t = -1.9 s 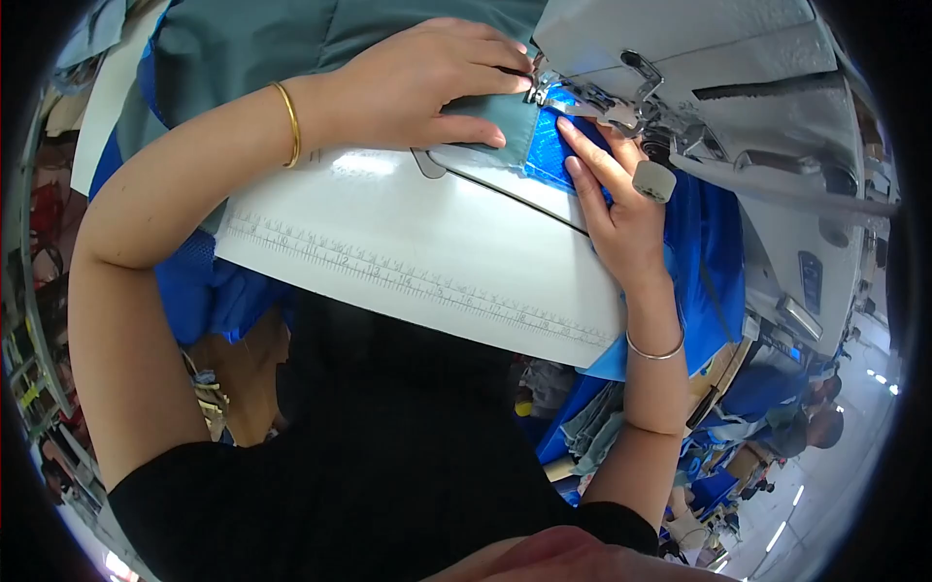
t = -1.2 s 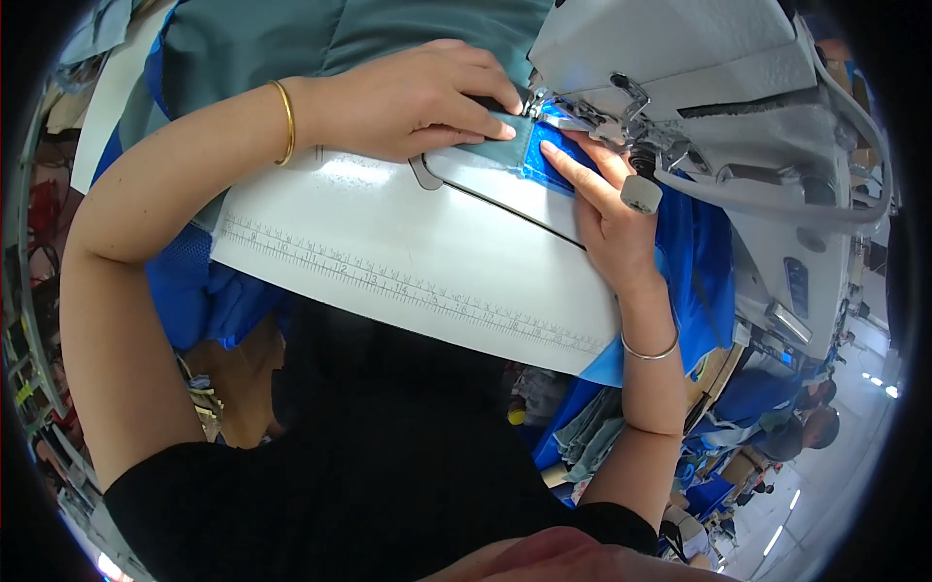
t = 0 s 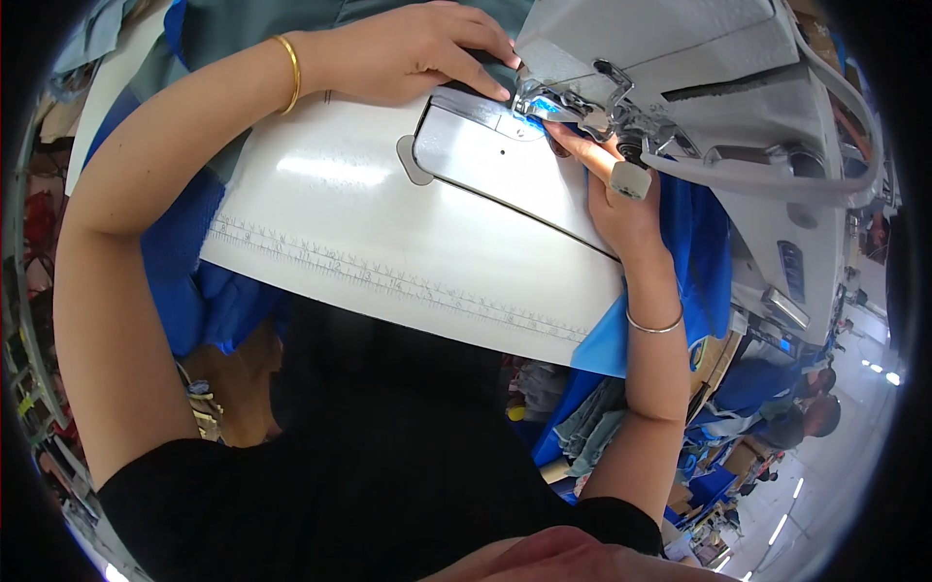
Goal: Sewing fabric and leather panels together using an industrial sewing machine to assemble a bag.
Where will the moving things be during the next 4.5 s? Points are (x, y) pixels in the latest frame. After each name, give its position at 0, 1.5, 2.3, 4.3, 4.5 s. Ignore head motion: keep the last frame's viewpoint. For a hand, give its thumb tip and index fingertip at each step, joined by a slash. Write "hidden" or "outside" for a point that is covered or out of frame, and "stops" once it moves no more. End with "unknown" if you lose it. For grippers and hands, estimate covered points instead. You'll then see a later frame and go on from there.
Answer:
blue and grey-green zippered bag panel with lining: (422, 15) (506, 131) (441, 269) (166, 151) (192, 172)
left hand: (436, 74)/(493, 94) (456, 143)/(488, 97) (254, 154)/(179, 87) unknown
right hand: (582, 167)/(570, 161) (558, 201)/(587, 166) (511, 317)/(535, 276) (468, 318)/(497, 308) (474, 328)/(468, 322)

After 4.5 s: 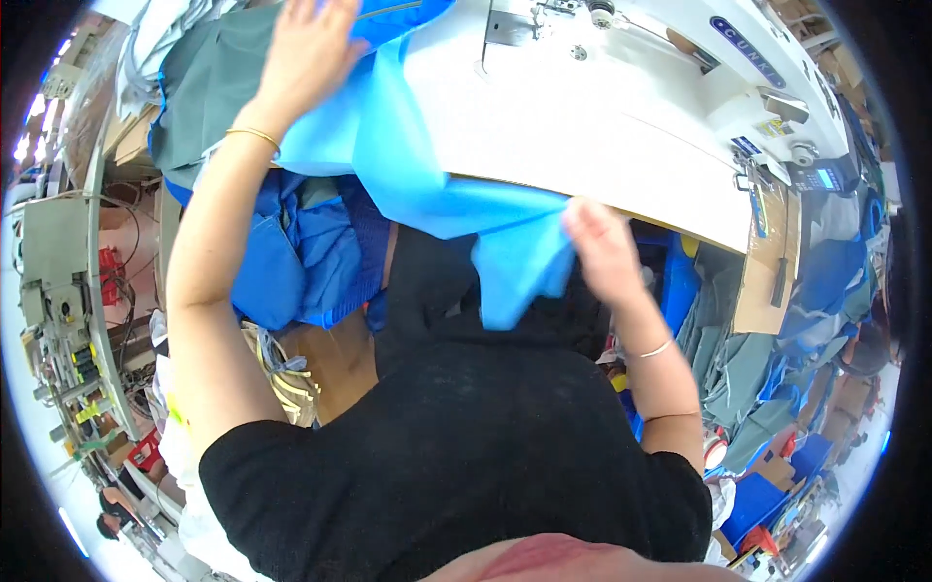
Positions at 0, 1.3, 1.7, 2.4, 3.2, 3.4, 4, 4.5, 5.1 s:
blue and grey-green zippered bag panel with lining: (313, 109) (363, 68) (355, 87) (333, 21) (365, 136) (369, 122) (366, 115) (377, 115) (398, 110)
left hand: (359, 32)/outside (332, 135)/(350, 121) outside (251, 46)/(279, 11) (522, 90)/(486, 79) (504, 55)/(486, 33) (505, 71)/(509, 37) (510, 52)/(500, 47) (518, 57)/(510, 46)
right hand: (559, 222)/(553, 224) (602, 217)/(621, 187) (554, 167)/(560, 134) (374, 80)/(395, 32) (455, 160)/(404, 136) (422, 166)/(411, 122) (416, 186)/(427, 136) (455, 196)/(467, 137) (549, 194)/(552, 181)

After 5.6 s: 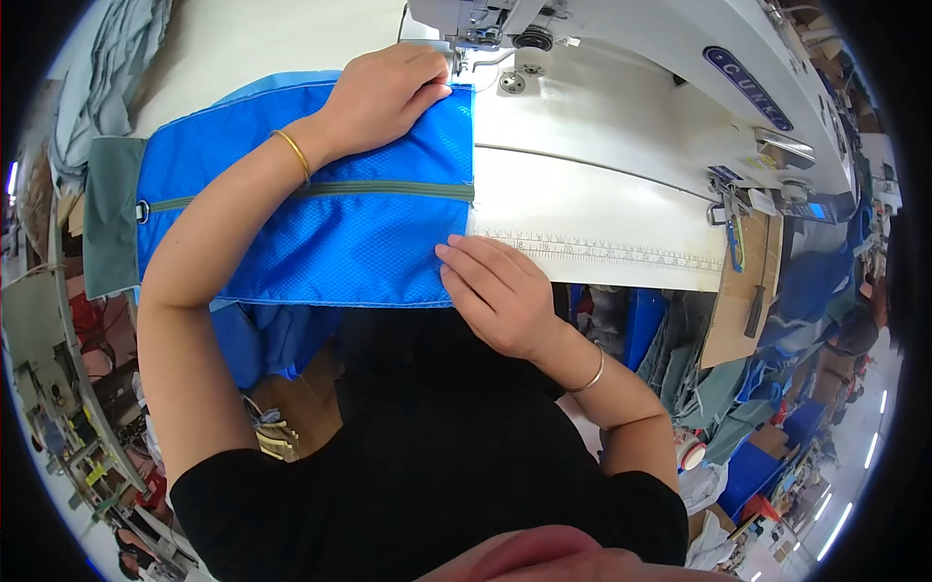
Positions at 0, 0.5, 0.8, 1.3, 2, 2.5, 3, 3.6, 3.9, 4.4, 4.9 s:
blue and grey-green zippered bag panel with lining: (299, 204) (303, 199) (304, 198) (253, 212) (225, 201) (224, 204) (274, 188) (178, 232) (262, 196) (274, 195) (212, 217)
left hand: (445, 91)/(433, 80) (450, 95)/(432, 85) (454, 96)/(437, 84) (124, 140)/(122, 132) (64, 270)/(64, 275) (136, 228)/(127, 192) (143, 285)/(176, 254) unknown
right hand: (450, 286)/(449, 270) (447, 288)/(436, 271) (448, 207)/(451, 156) (473, 178)/(478, 117) (482, 167)/(480, 110) (473, 167)/(478, 112) (475, 169)/(478, 112) (463, 177)/(471, 117) (452, 176)/(462, 115) (451, 178)/(462, 117) (439, 179)/(457, 118)

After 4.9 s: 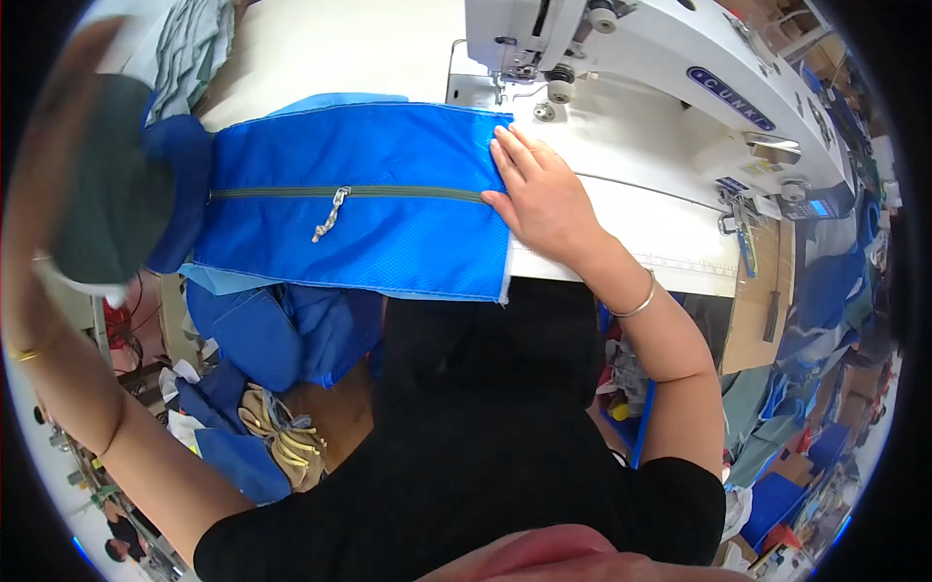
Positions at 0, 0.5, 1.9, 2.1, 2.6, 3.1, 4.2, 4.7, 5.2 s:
blue and grey-green zippered bag panel with lining: (299, 196) (325, 196) (358, 181) (360, 180) (363, 180) (358, 186) (355, 189) (355, 178) (355, 175)
left hand: (189, 81)/(210, 39) (438, 154)/(443, 132) (494, 121)/(491, 118) (497, 119)/(490, 114) (498, 122)/(497, 113) (485, 108)/(474, 105) (483, 113)/(474, 118) (485, 101)/(478, 108) (487, 97)/(482, 101)
right hand: (488, 196)/(504, 145) (486, 199)/(505, 146) (508, 197)/(508, 160) (510, 195)/(509, 159) (505, 182)/(512, 146) (498, 183)/(509, 144) (497, 183)/(509, 144) (503, 172)/(510, 135) (506, 168)/(511, 131)

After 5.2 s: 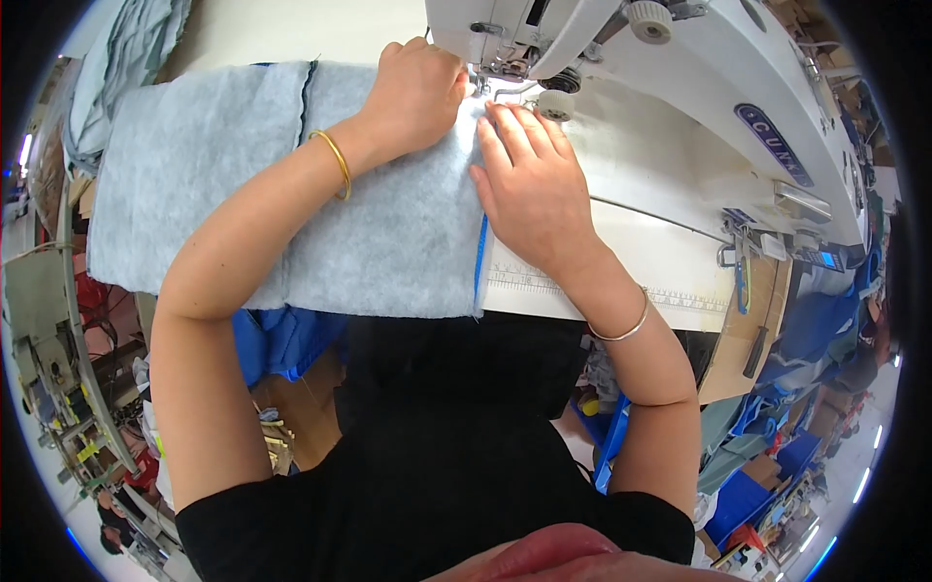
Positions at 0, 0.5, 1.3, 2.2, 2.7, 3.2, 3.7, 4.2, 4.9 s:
blue and grey-green zippered bag panel with lining: (294, 186) (295, 192) (321, 200) (295, 238) (285, 231) (305, 163) (303, 192) (290, 192) (290, 199)
metal D-ring with webbing tab: hidden hidden hidden (584, 218) (482, 268) (460, 180) (474, 178) stops
left hand: (460, 81)/(455, 84) (459, 75)/(453, 72) (427, 305)/(447, 274) (424, 225)/(462, 194) (467, 262)/(476, 247) (454, 180)/(454, 162) (467, 186)/(469, 170) (461, 192)/(469, 176) (463, 195)/(467, 182)
right hand: (477, 170)/(485, 126) (478, 166)/(484, 118) (692, 248)/(707, 244) (608, 212)/(586, 214) (485, 241)/(459, 255) (454, 305)/(456, 282) (474, 298)/(471, 273) (471, 297)/(467, 273) (466, 263)/(485, 212)

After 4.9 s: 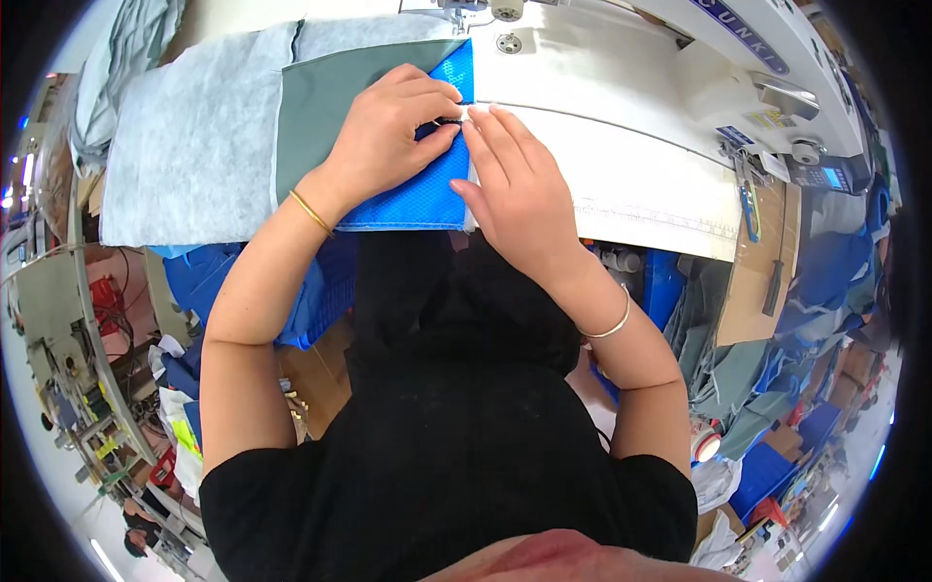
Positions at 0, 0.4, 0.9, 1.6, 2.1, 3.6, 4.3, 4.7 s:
blue and grey-green zippered bag panel with lining: (284, 138) (283, 137) (288, 133) (299, 131) (300, 133) (304, 122) (299, 105) (293, 87)
left hand: (450, 127)/(453, 113) (392, 72)/(360, 30) (438, 186)/(445, 171) (438, 204)/(454, 189) (446, 133)/(463, 115) (433, 166)/(468, 123) (442, 141)/(474, 98) (443, 96)/(474, 61)
right hand: (459, 192)/(472, 138) (456, 189)/(472, 135) (458, 186)/(474, 135) (479, 181)/(476, 143) (465, 190)/(478, 155) (468, 245)/(482, 220) (477, 218)/(486, 186) (475, 176)/(484, 149)

